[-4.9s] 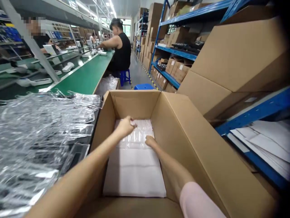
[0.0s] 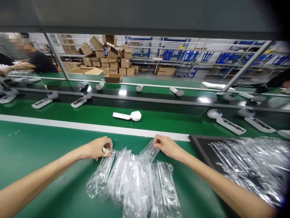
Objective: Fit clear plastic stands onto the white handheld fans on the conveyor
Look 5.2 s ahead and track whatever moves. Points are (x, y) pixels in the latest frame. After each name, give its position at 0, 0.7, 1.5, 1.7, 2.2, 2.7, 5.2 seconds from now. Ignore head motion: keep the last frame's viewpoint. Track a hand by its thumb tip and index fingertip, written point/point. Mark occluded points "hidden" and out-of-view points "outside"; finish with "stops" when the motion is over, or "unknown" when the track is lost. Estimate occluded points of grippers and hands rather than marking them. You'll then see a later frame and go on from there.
small clear plastic bag: (101, 174) (95, 183) (89, 183) (86, 181) (89, 181) (72, 161) hidden
crumpled clear plastic bags: (148, 154) (144, 143) (126, 172) (119, 174) (130, 137) (117, 168) hidden
left hand: (111, 154)/(110, 150) (93, 148)/(96, 148) (97, 159)/(105, 162) (93, 152)/(99, 154) (102, 159)/(103, 157) (79, 148)/(81, 150) unknown
right hand: (157, 145)/(156, 146) (154, 129)/(159, 137) (125, 146)/(126, 152) (121, 140)/(124, 149) (144, 102)/(144, 107) (127, 128)/(127, 136) (116, 118)/(116, 114)

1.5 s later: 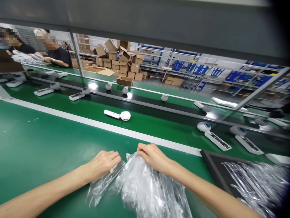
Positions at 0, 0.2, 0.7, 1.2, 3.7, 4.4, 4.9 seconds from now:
white handheld fan: (119, 115) (119, 115) (119, 115) (119, 115) hidden (115, 101) (118, 98)
clear plastic stand: hidden hidden hidden hidden (134, 107) (121, 99) (122, 103)
small clear plastic bag: (104, 183) (106, 181) (105, 182) (104, 159) hidden hidden hidden
crumpled clear plastic bags: (140, 179) (143, 181) (164, 146) (149, 174) hidden hidden hidden
left hand: (109, 160)/(116, 164) (108, 153)/(114, 156) (115, 161)/(115, 159) (102, 147)/(103, 149) unknown
right hand: (140, 152)/(140, 158) (145, 146)/(147, 155) (185, 115)/(183, 119) (160, 137)/(158, 144) (134, 123)/(133, 118) (118, 117)/(120, 102) (125, 117)/(128, 102)

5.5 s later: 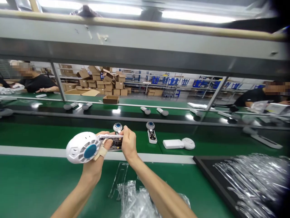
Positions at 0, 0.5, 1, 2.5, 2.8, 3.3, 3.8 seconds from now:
white handheld fan: hidden (80, 129) (57, 129) stops
white handheld fan: (118, 128) (118, 128) (111, 126) (106, 130) (90, 128) stops
white handheld fan: (151, 132) (151, 132) (151, 132) (151, 132) (151, 132) (138, 129) (114, 125)
clear plastic stand: (113, 143) (83, 136) (55, 133) stops
clear plastic stand: (119, 180) (116, 182) (124, 140) (117, 134) (90, 134) (86, 132) hidden
clear plastic stand: (147, 179) (147, 179) (147, 179) (147, 179) (144, 173) (170, 177) (176, 173)
left hand: (110, 138)/(106, 132) (89, 126)/(77, 123) (113, 122)/(108, 124) (117, 127)/(114, 126) (95, 123)/(85, 122) unknown
right hand: (125, 124)/(118, 135) (126, 183)/(114, 181) (122, 142)/(124, 134) (127, 124)/(120, 132) (140, 177)/(138, 166) (170, 160)/(163, 156) (178, 174)/(163, 161)

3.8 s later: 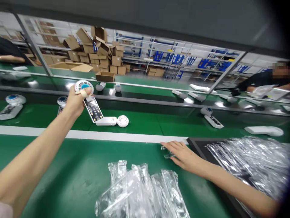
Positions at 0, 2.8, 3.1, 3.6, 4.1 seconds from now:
white handheld fan: (89, 101) (124, 113) stops
white handheld fan: (112, 121) hidden (144, 115) (144, 115) (149, 114)
clear plastic stand: (169, 152) hidden (118, 117) stops
clear plastic stand: hidden hidden (179, 152) (178, 153) (154, 128)
right hand: (171, 153)/(158, 142) (197, 154)/(188, 148) (170, 159)/(168, 140) (183, 154)/(174, 147) (161, 123)/(155, 109)

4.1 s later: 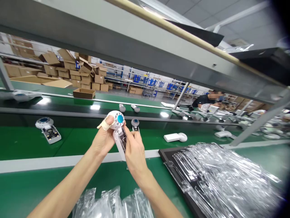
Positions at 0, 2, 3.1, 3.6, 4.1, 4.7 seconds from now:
white handheld fan: (119, 130) (46, 128) stops
white handheld fan: (135, 125) hidden (125, 130) (111, 126) outside outside
white handheld fan: (176, 137) (176, 137) (176, 137) (176, 137) (130, 138) (131, 127)
clear plastic stand: (121, 143) (47, 134) stops
clear plastic stand: hidden (160, 136) (133, 139) (114, 135) outside outside
clear plastic stand: (138, 173) (138, 173) (138, 173) (138, 173) (142, 158) (122, 137)
right hand: (128, 138)/(124, 125) (153, 150)/(151, 141) (131, 134)/(127, 130) (126, 149)/(128, 145) (139, 163)/(139, 153) (121, 141)/(128, 126)

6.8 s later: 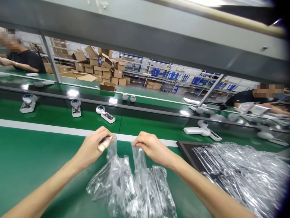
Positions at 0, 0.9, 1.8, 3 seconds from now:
small clear plastic bag: (112, 153) (101, 160) (81, 180) (72, 157)
small clear plastic bag: (139, 160) (113, 156) hidden hidden
small clear plastic bag: (162, 185) (162, 185) (161, 180) (116, 139)
left hand: (112, 138)/(111, 143) (110, 128)/(103, 127) (111, 172)/(115, 163) (80, 130)/(76, 133)
right hand: (137, 144)/(131, 150) (114, 125)/(113, 126) (160, 157)/(153, 160) (133, 131)/(132, 137)

